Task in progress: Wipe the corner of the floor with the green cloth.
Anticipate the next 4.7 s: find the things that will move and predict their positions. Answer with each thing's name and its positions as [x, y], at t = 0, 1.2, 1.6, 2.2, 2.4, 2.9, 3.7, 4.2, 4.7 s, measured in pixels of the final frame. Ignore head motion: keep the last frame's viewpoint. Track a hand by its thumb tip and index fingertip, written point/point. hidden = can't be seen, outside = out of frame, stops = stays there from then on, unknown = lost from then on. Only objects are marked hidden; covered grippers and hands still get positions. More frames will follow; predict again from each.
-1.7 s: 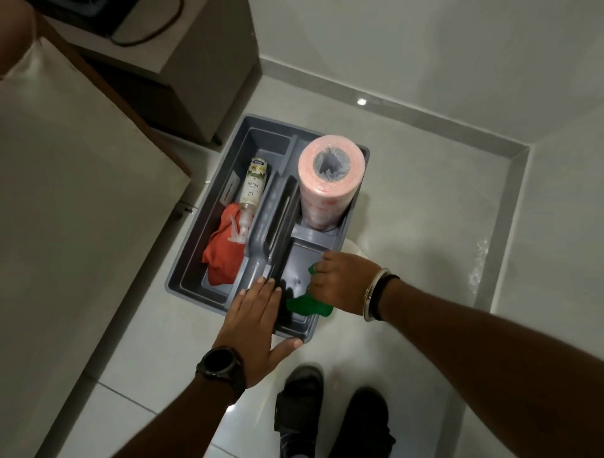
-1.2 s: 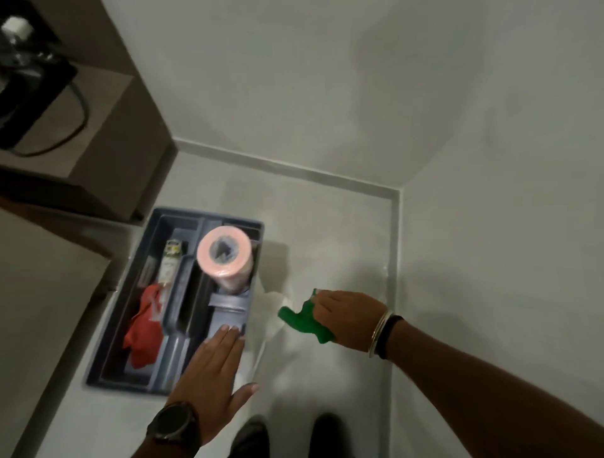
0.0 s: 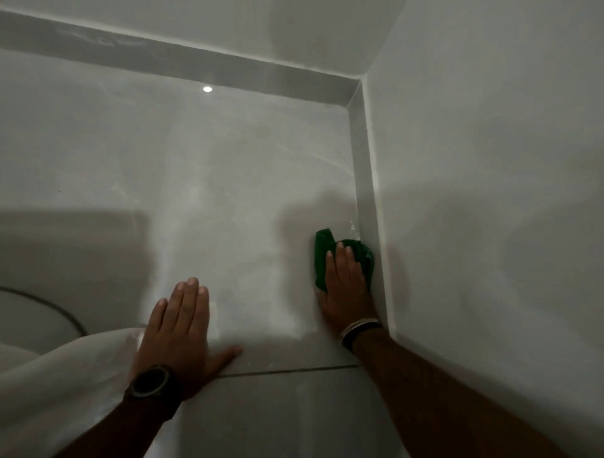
green cloth: [340, 259] [337, 237] [345, 392] [341, 325] [339, 283] [336, 214] [336, 231] [344, 379] [300, 375]
left hand: [237, 347]/[201, 292] [235, 346]/[201, 290] [237, 344]/[201, 288] [236, 344]/[199, 291] [237, 343]/[200, 291] [234, 348]/[199, 294] [233, 348]/[200, 293] [234, 346]/[200, 292] [228, 333]/[200, 291]
right hand: [321, 286]/[332, 253] [314, 261]/[331, 234] [316, 430]/[335, 383] [310, 353]/[336, 314] [310, 306]/[335, 271] [334, 233]/[326, 217] [318, 244]/[347, 220] [321, 398]/[355, 361] [269, 414]/[292, 358]

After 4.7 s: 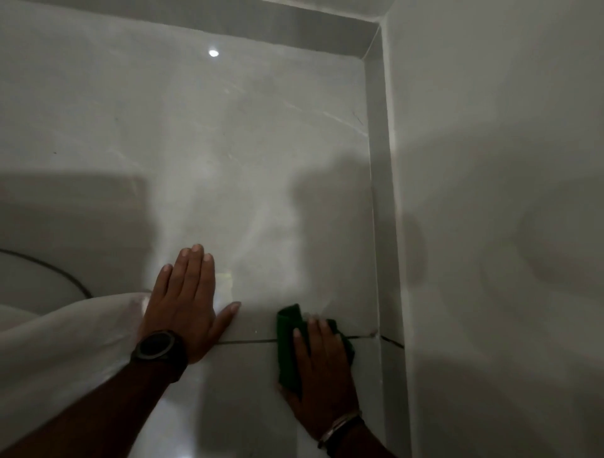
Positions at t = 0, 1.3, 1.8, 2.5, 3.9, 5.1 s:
green cloth: [307, 344] [348, 352] [345, 301] [342, 149] [340, 221] [348, 366]
left hand: [234, 301]/[205, 259] [221, 298]/[205, 259] [220, 303]/[204, 262] [222, 303]/[206, 260] [225, 300]/[206, 258] [187, 418]/[151, 323]
right hand: [276, 380]/[299, 327] [324, 371]/[346, 337] [325, 318]/[342, 290] [319, 166]/[339, 143] [320, 238]/[340, 210] [359, 414]/[348, 342]

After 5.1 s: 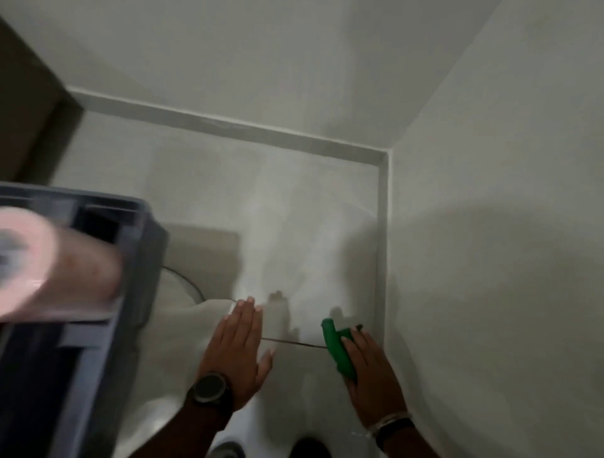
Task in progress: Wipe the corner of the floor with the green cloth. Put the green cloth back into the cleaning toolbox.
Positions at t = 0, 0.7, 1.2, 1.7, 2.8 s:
green cloth: [341, 348] outside outside outside outside
left hand: [268, 354]/[254, 312] outside outside outside outside
right hand: [343, 370]/[342, 337] outside outside/[24, 452] outside/[44, 445] outside/[78, 437]

